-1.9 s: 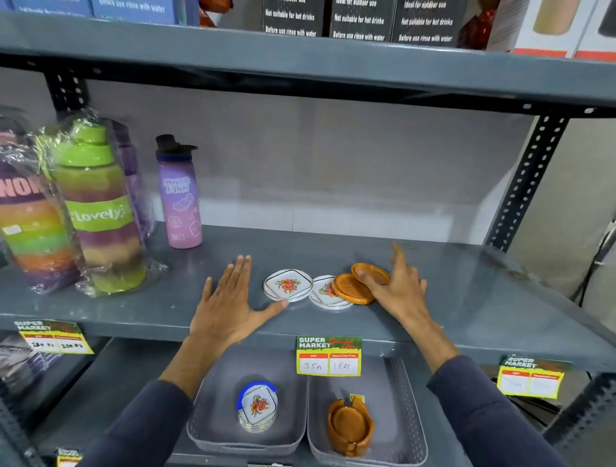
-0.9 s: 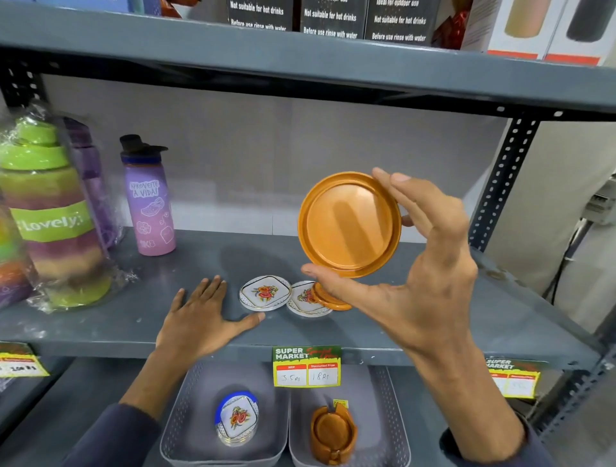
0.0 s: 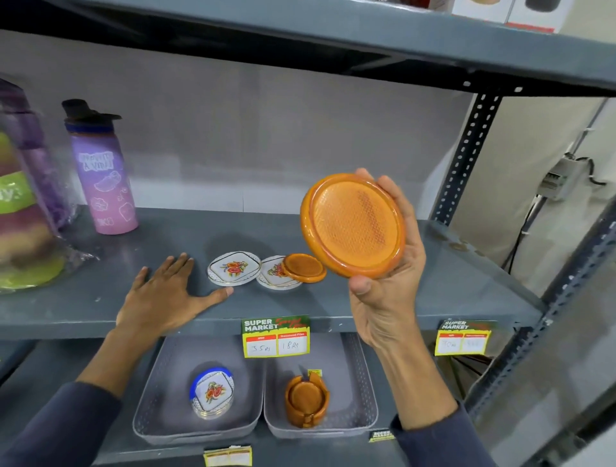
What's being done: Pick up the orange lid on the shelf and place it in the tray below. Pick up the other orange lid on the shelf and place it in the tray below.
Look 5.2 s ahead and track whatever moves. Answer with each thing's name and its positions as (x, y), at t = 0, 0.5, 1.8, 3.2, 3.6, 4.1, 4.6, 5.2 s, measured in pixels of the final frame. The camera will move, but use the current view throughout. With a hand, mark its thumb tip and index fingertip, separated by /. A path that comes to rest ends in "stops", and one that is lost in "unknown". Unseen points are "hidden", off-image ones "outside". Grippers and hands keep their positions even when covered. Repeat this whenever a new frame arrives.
round orange lid: (353, 225) (333, 381) (307, 395) (296, 392) (296, 392) (296, 392) hidden hidden
round orange lid: (303, 268) (303, 268) (303, 268) (305, 258) (318, 202) (319, 264) (321, 385) (308, 394)
right hand: (353, 258)/(363, 184) (325, 408)/(340, 349) (296, 414)/(315, 374) (285, 270)/(325, 226) (282, 247)/(370, 178) (290, 306)/(363, 231) (303, 418)/(337, 357) (291, 415)/(318, 372)

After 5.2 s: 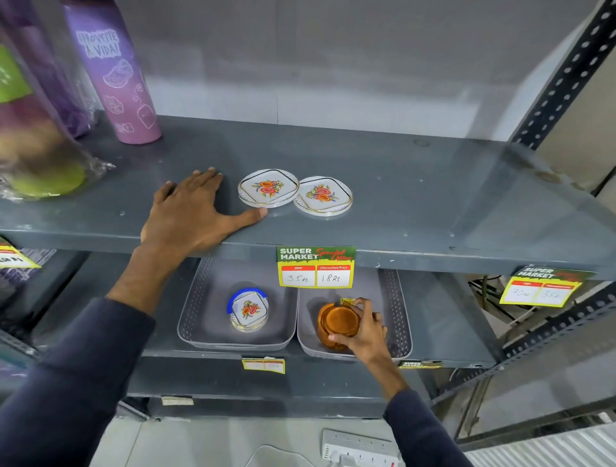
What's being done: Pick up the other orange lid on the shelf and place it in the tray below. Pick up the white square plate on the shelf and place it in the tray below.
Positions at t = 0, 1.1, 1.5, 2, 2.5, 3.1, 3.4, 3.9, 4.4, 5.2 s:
white floral plate: (269, 188) (269, 188) (269, 188) (271, 181) (350, 44) (236, 308) (247, 339) (251, 321) (249, 322) (248, 309)
left hand: (262, 211)/(220, 172) (264, 213)/(218, 173) (263, 209)/(219, 171) (262, 210)/(218, 170) (261, 208)/(218, 168) (239, 195)/(216, 170) stops
right hand: (324, 339)/(353, 302) (341, 195)/(397, 147) (263, 204)/(299, 134) (257, 199)/(296, 137) (322, 140)/(474, 16) (235, 405)/(271, 278) (239, 362)/(256, 316) (247, 336)/(258, 315) (248, 341)/(258, 305) (259, 326)/(254, 289)

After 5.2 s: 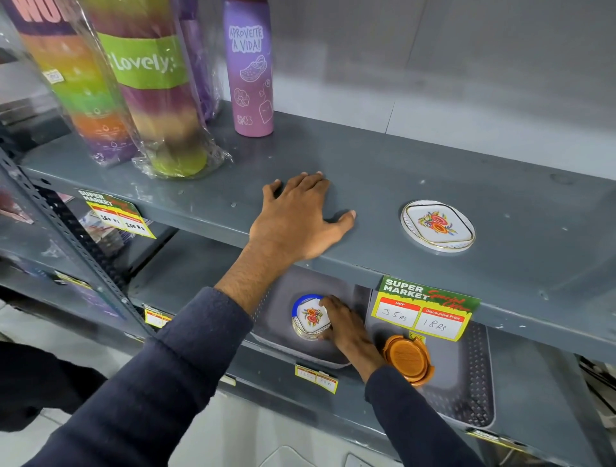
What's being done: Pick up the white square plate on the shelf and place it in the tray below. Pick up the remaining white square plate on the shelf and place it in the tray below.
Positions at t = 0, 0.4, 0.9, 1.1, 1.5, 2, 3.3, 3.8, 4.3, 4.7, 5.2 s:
white floral plate: (438, 225) (438, 225) (438, 225) (438, 225) (452, 214) hidden (313, 333) (313, 324) (310, 315) stops
right hand: (320, 337)/(321, 298) (309, 352)/(320, 316) (413, 217)/(471, 168) (403, 227)/(465, 182) (409, 230)/(488, 175) unknown

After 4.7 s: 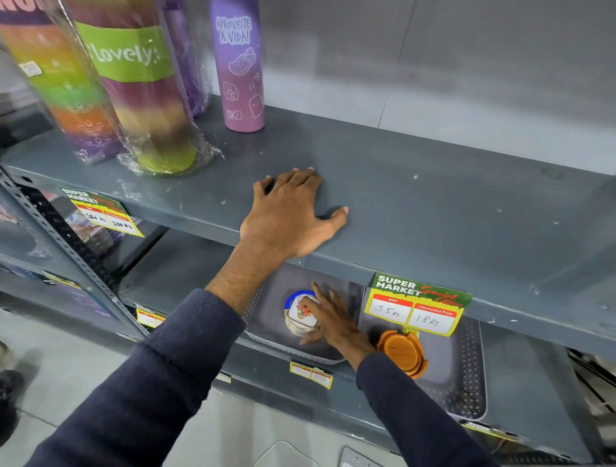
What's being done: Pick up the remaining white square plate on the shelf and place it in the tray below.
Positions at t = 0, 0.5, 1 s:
right hand: (305, 341)/(305, 300) (309, 336)/(319, 288) (397, 386)/(401, 336)

